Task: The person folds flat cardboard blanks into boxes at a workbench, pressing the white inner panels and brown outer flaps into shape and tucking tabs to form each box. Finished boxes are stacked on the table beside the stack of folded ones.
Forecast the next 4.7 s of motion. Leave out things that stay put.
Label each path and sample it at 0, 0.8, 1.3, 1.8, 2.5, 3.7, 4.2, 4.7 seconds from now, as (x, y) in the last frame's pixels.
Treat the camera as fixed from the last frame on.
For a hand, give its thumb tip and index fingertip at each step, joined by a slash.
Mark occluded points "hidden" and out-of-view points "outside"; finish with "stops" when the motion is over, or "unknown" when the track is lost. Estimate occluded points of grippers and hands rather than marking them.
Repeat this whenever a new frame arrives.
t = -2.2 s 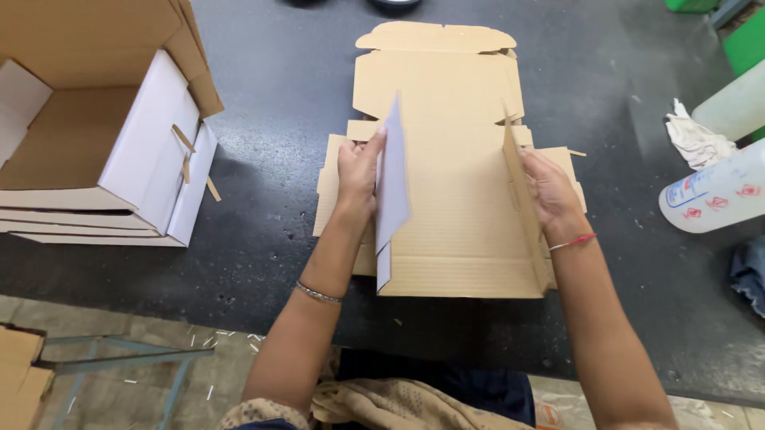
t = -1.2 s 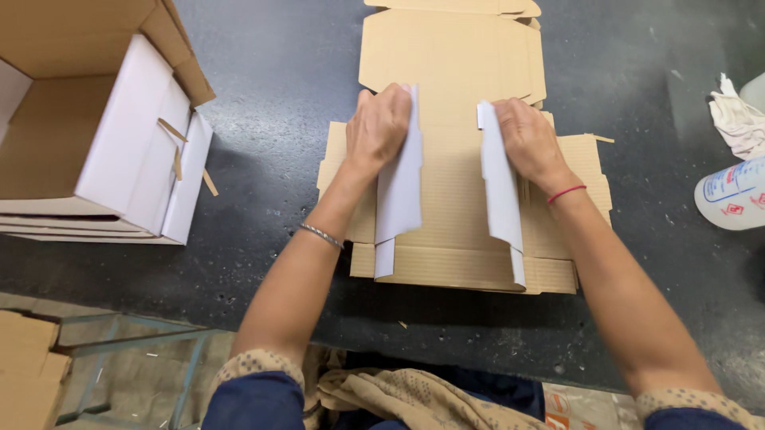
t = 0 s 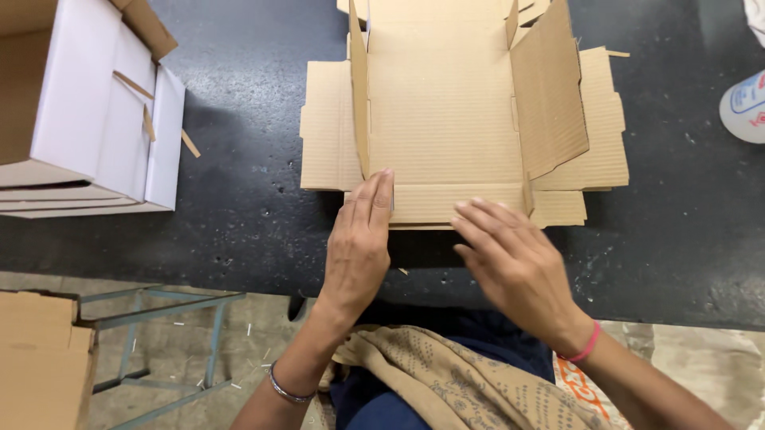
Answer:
white and brown cardboard box: (442, 113) (453, 95) (448, 104) (446, 106) (450, 103) (443, 106) (439, 102) (459, 94)
left hand: (376, 216)/(386, 169) (347, 10)/(362, 25) (335, 23)/(371, 44) (358, 52)/(347, 53) (372, 54)/(369, 52) (368, 110)/(351, 90) (357, 148)/(334, 87) (469, 118)/(447, 48)
right hand: (462, 249)/(460, 215) (484, 185)/(473, 177) (467, 181)/(457, 175) (465, 194)/(425, 170) (445, 185)/(414, 152) (424, 189)/(425, 168) (411, 187)/(417, 168) (425, 198)/(421, 180)

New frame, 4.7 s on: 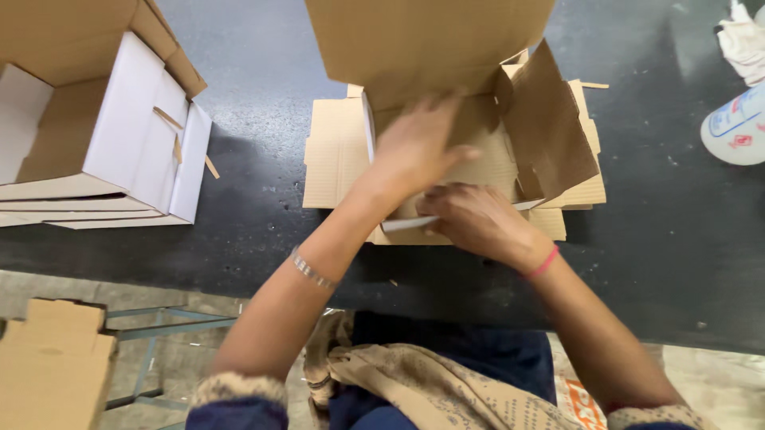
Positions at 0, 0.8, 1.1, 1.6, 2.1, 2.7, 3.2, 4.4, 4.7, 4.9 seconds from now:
white and brown cardboard box: (460, 134) (454, 144) (450, 145) (453, 145) (447, 152) (454, 169) (456, 171) outside (39, 110) (39, 110)
white and brown cardboard box: (335, 153) (335, 153) (335, 153) (335, 153) (335, 153) (335, 153) (335, 153) (335, 153) (335, 153) (427, 159)
left hand: (470, 155)/(449, 92) (542, 181)/(516, 88) (549, 184)/(518, 88) (552, 187)/(514, 94) (539, 182)/(514, 91) (498, 135)/(523, 105) (530, 123)/(534, 118) outside (276, 205)/(244, 178) (312, 211)/(283, 193)
right hand: (429, 230)/(425, 212) (549, 202)/(544, 189) (554, 204)/(546, 187) (598, 118)/(575, 124) (556, 138)/(531, 140) (506, 172)/(537, 150) (521, 164)/(540, 147) (512, 153)/(502, 157) (573, 177)/(586, 161) (564, 214)/(605, 188)

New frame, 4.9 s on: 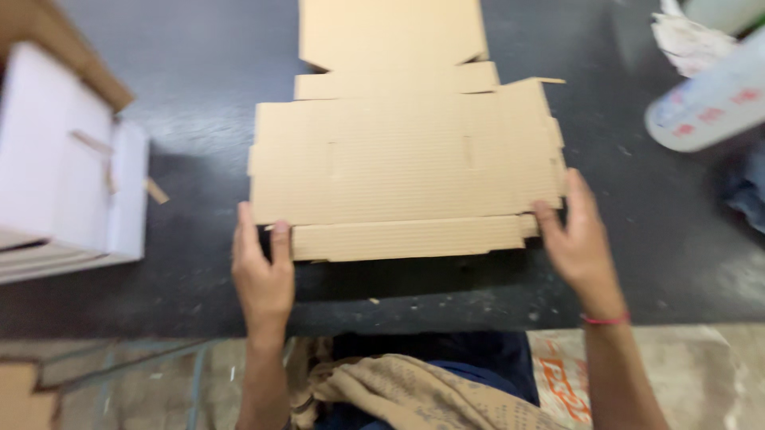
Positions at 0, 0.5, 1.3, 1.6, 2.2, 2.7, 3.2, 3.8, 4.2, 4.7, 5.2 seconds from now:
white and brown cardboard box: (400, 155) (417, 153) (420, 132) (405, 149) (413, 142) (411, 158) (418, 146) (419, 147) (415, 144) (416, 153) (420, 151)
left hand: (279, 221)/(244, 203) (299, 227)/(283, 212) (398, 209)/(350, 156) (444, 219)/(400, 166) (313, 87)/(319, 109) (356, 105)/(297, 111) (353, 96)/(328, 63) (353, 58)/(356, 84) (275, 81)/(296, 77) (407, 265)/(394, 241) (355, 255)/(363, 197)
right hand: (538, 198)/(573, 168) (595, 180)/(591, 161) (487, 199)/(513, 125) (429, 239)/(439, 175) (478, 77)/(469, 79) (465, 113)/(492, 56) (466, 94)/(472, 56) (459, 62)/(455, 81) (576, 50)/(536, 70) (457, 270)/(467, 242) (447, 267)/(435, 238)

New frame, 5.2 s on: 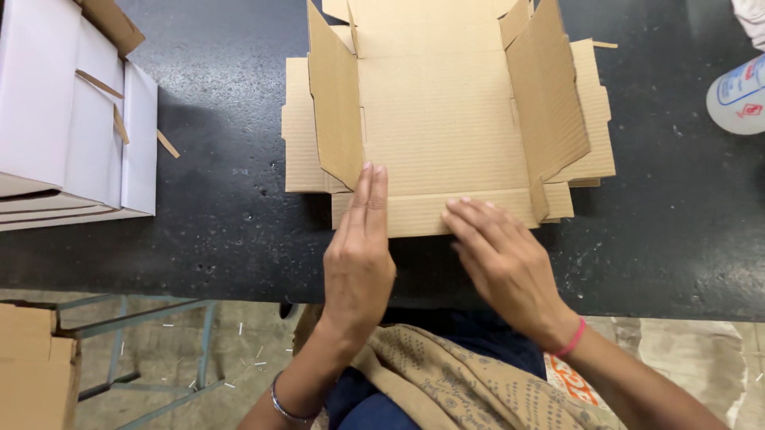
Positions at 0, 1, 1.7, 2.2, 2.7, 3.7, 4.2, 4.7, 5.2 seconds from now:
white and brown cardboard box: (440, 119) (453, 101) (457, 108) (462, 110) (456, 110) (470, 116) (457, 115) (449, 113) (455, 106)
left hand: (364, 227)/(377, 166) outside/(374, 11) (335, 8)/(367, 19) (334, 12)/(367, 19) (329, 21)/(365, 33) (410, 85)/(368, 61) (377, 122)/(349, 86) (368, 126)/(340, 66) (521, 168)/(514, 43)
right hand: (459, 246)/(449, 215) (498, 183)/(478, 177) (580, 37)/(569, 30) (546, 60)/(540, 30) (480, 193)/(471, 182) (462, 197)/(450, 182) (455, 197)/(447, 189) (439, 192)/(424, 180) (597, 110)/(624, 90)

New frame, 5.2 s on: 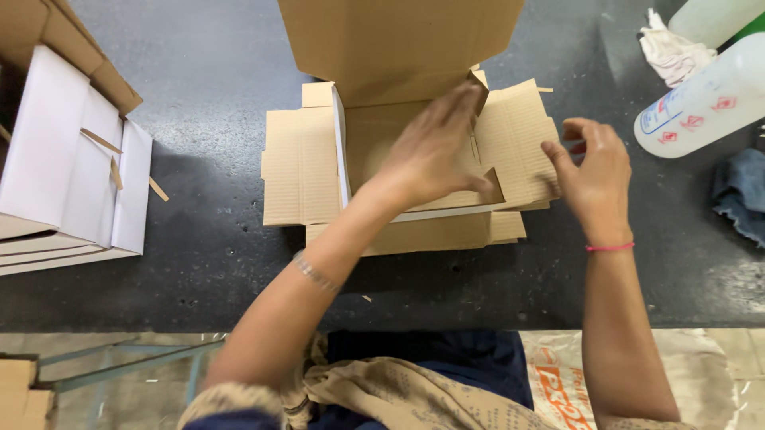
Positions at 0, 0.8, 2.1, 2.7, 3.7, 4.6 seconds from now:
white and brown cardboard box: (412, 143) (420, 139) (432, 150) (440, 143) outside outside
white and brown cardboard box: (299, 167) (299, 167) (299, 167) (299, 167) (299, 167) (414, 150)
left hand: (482, 195)/(464, 91) (514, 196)/(483, 94) (479, 104)/(503, 83) (500, 193)/(493, 183) outside (291, 218)/(260, 198)
right hand: (544, 143)/(564, 125) (538, 125)/(545, 93) (485, 135)/(506, 115) (514, 143)/(515, 120) (470, 192)/(460, 187) (577, 180)/(589, 157)

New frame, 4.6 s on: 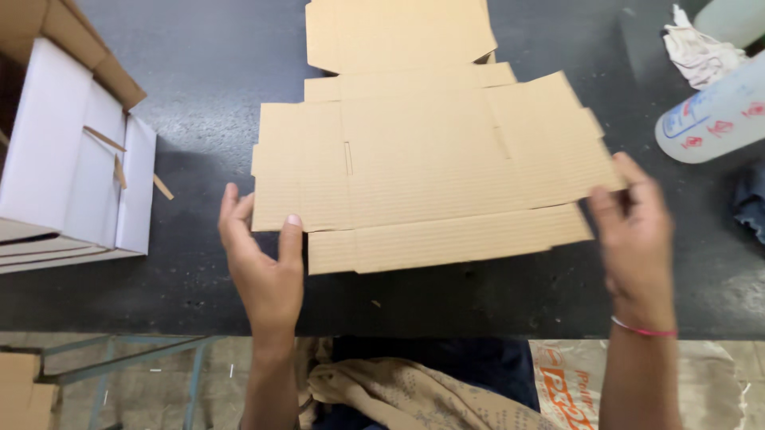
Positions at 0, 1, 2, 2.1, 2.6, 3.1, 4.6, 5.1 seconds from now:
left hand: (291, 224)/(258, 202) (453, 225)/(406, 163) (366, 113)/(338, 86) (372, 111)/(353, 82) (379, 94)/(369, 102) (259, 107)/(282, 99) (270, 132)/(284, 112) (330, 55)/(350, 61)
right hand: (599, 188)/(611, 162) (432, 220)/(452, 160) (481, 110)/(489, 77) (472, 109)/(473, 75) (455, 76)/(455, 79) (588, 71)/(538, 81) (473, 210)/(460, 206) (473, 217)/(455, 207)

